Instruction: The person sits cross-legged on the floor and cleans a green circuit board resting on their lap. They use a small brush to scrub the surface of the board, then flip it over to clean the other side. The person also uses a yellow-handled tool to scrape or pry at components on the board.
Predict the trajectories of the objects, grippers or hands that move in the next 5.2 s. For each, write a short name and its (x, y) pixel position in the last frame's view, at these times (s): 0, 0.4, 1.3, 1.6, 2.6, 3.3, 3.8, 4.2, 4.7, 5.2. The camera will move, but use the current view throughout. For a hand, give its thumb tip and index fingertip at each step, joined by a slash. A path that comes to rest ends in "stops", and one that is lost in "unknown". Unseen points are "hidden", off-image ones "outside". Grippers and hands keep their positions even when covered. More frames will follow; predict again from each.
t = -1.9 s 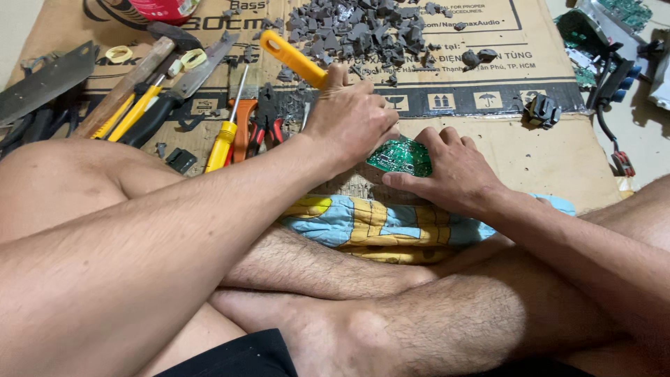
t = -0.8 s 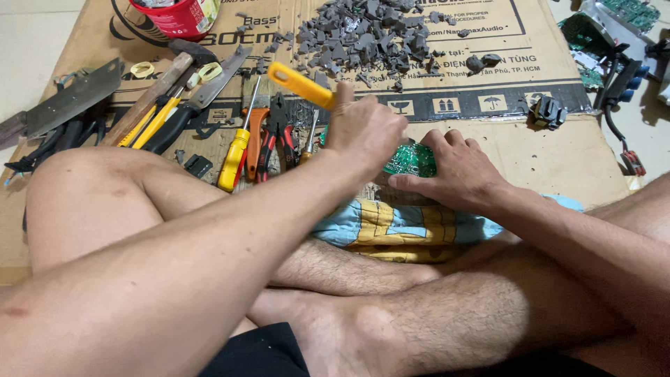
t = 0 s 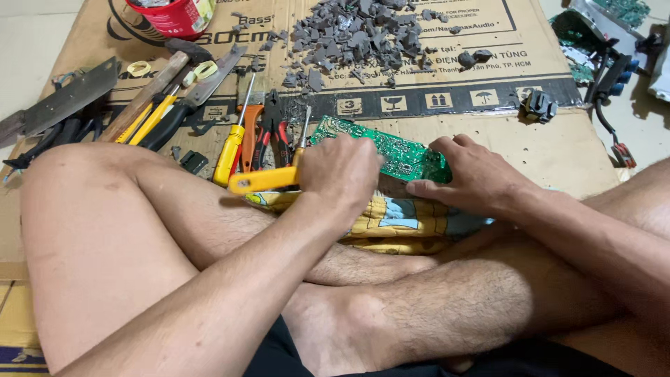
green circuit board: (383, 150) (404, 158) (380, 149) (382, 146) (382, 150) (374, 149) stops
yellow-handled knife: (295, 176) (318, 132) (292, 170) (306, 171) (290, 170) (269, 186) (271, 180) (263, 184) (259, 186) (265, 185)
left hand: (375, 165)/(356, 175) (374, 139)/(375, 149) (363, 168)/(360, 175) (381, 166)/(379, 173) (368, 162)/(356, 171) (349, 174)/(335, 186) (344, 165)/(335, 176) (345, 165)/(331, 176) (343, 169)/(328, 176) (346, 171)/(331, 180)

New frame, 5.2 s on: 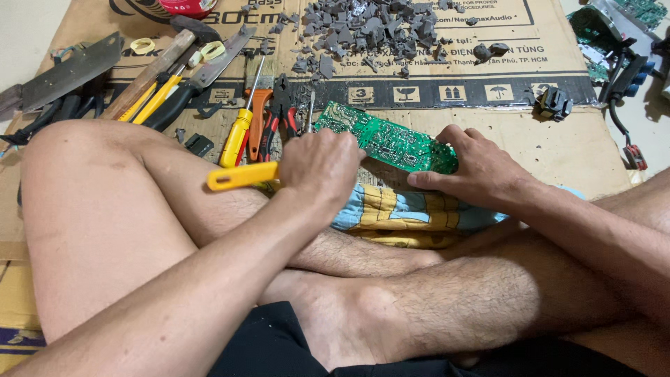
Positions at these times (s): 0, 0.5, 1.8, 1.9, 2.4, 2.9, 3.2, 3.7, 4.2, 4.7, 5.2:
green circuit board: (385, 139) (388, 137) (378, 157) (378, 157) (379, 157) (380, 154) stops
yellow-handled knife: (275, 171) (237, 155) (243, 126) (244, 129) (230, 136) (235, 159) stops
small amber-handled screwdriver: (310, 123) (310, 123) (310, 123) (310, 123) (310, 123) (307, 128) (303, 144) (309, 149) (317, 148) (321, 145) (318, 142)
left hand: (358, 159)/(342, 169) (304, 138)/(301, 157) (312, 142)/(314, 142) (329, 146)/(329, 149) (337, 135)/(305, 165) (307, 144)/(303, 139) (305, 155)/(312, 150) (310, 164)/(314, 160) (318, 156)/(323, 151) (321, 155)/(327, 151) (316, 149)/(322, 147)
right hand: (407, 180)/(439, 139) (400, 169)/(413, 120) (384, 175)/(409, 139) (384, 178)/(409, 140) (384, 174)/(410, 140) stops

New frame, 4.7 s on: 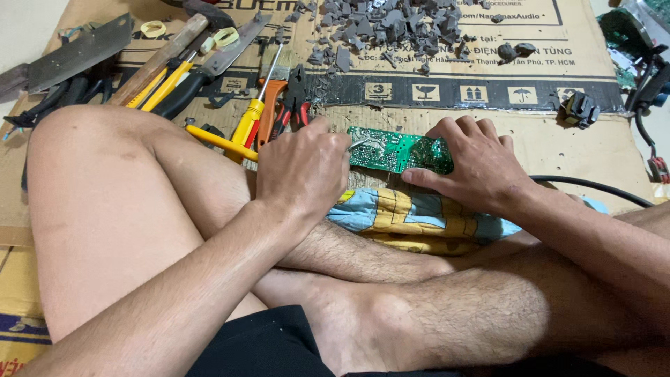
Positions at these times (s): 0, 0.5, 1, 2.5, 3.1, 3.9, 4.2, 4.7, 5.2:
green circuit board: (398, 151) (397, 151) (396, 150) (398, 151) (413, 128) (407, 136) (407, 136) (399, 157) (417, 158)
small amber-handled screwdriver: (348, 148) (343, 142) (337, 140) (311, 139) (292, 115) stops
orange-handled paintbrush: (273, 92) (273, 92) (273, 92) (273, 92) (273, 92) (276, 93) (261, 55) (364, 97) (382, 127)
left hand: (339, 154)/(344, 150) (333, 147)/(339, 145) (326, 150)/(332, 146) (302, 152)/(302, 139) (327, 171)/(321, 191) (279, 117)/(258, 112) (254, 83)/(250, 72) (365, 59)/(372, 64) (399, 131)/(393, 156)
right hand: (401, 172)/(431, 137) (401, 172)/(431, 138) (403, 173)/(430, 137) (404, 174)/(431, 136) (420, 148)/(457, 121) (418, 170)/(445, 125) (418, 171)/(447, 129) (410, 189)/(429, 141) (411, 186)/(428, 135)

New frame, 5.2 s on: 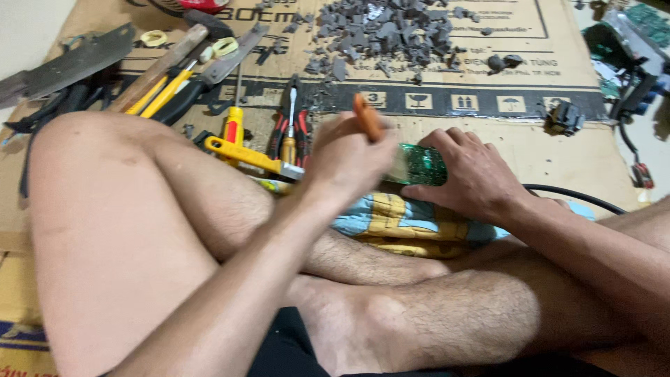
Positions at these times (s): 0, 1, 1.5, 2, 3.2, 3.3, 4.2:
green circuit board: (410, 164) (391, 158) (401, 159) (393, 158) (403, 144) stops
small amber-handled screwdriver: (290, 130) (290, 130) (290, 130) (290, 130) (293, 110) (292, 111) (284, 95)
orange-handled paintbrush: (377, 134) (305, 121) (359, 131) (324, 126) (335, 147) stops
left hand: (392, 138)/(387, 162) (326, 117)/(327, 112) (382, 124)/(389, 124) (333, 117)/(336, 108) (293, 157)/(281, 133) (295, 159)/(283, 139) (303, 127)/(290, 113)
right hand: (405, 191)/(421, 142) (407, 190)/(425, 141) (403, 186)/(425, 141) (406, 189)/(426, 143) (405, 178)/(440, 136) (404, 174)/(439, 139) (406, 173)/(438, 139)

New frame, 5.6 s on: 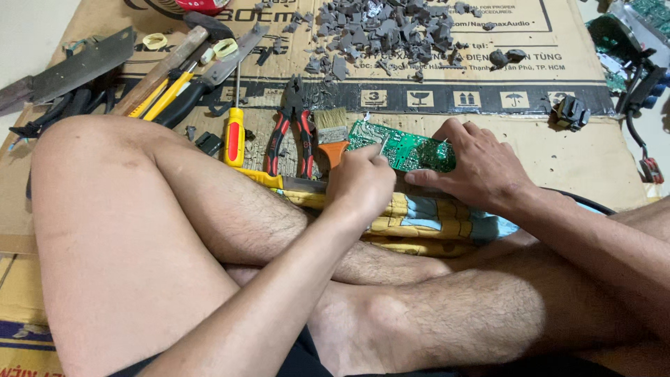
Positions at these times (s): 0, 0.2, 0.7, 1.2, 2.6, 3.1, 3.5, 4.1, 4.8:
left hand: (379, 172)/(384, 162) (378, 179)/(386, 164) (380, 198)/(377, 189) (381, 188)/(380, 186) (372, 195)/(376, 187) (377, 189)/(375, 192) (368, 187)/(366, 184) (375, 191)/(374, 183) (377, 188)/(372, 173)

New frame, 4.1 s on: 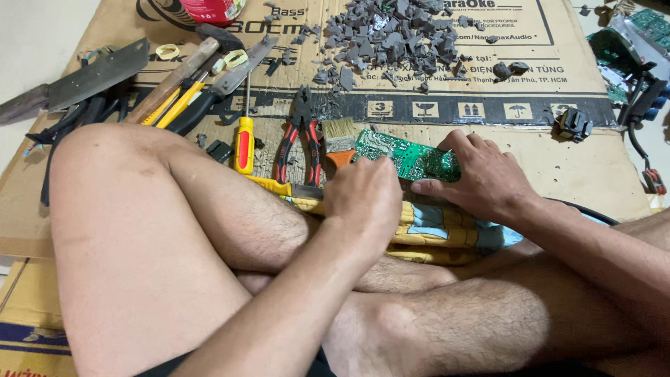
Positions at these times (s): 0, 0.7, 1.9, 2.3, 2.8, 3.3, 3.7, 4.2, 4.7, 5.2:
green circuit board: (406, 157) (407, 156) (406, 157) (405, 158) (409, 152) (420, 140) (419, 136) (425, 142) (424, 140) (419, 127)
small amber-handled screwdriver: hidden hidden (395, 177) (386, 177) (376, 177) (365, 178) (365, 178) (365, 178) (365, 178) (362, 167)
orange-handled paintbrush: (341, 157) (341, 157) (341, 157) (341, 157) (340, 151) (317, 134) (409, 157) (366, 143) (327, 121) (329, 129)
left hand: (383, 199)/(381, 191) (384, 195)/(379, 180) (377, 208)/(390, 190) (372, 213)/(380, 196) (335, 190)/(331, 190) (313, 158)/(307, 127) (406, 178)/(410, 149) (359, 175)/(365, 161) (319, 145)/(318, 112) (341, 194)/(371, 180)
right hand: (412, 185)/(443, 151) (412, 186)/(443, 149) (412, 187)/(442, 148) (411, 188)/(442, 150) (417, 184)/(450, 147) (424, 176)/(461, 138) (426, 178)/(464, 143) (424, 174)/(461, 140) (428, 178)/(466, 137) (440, 164)/(443, 152)

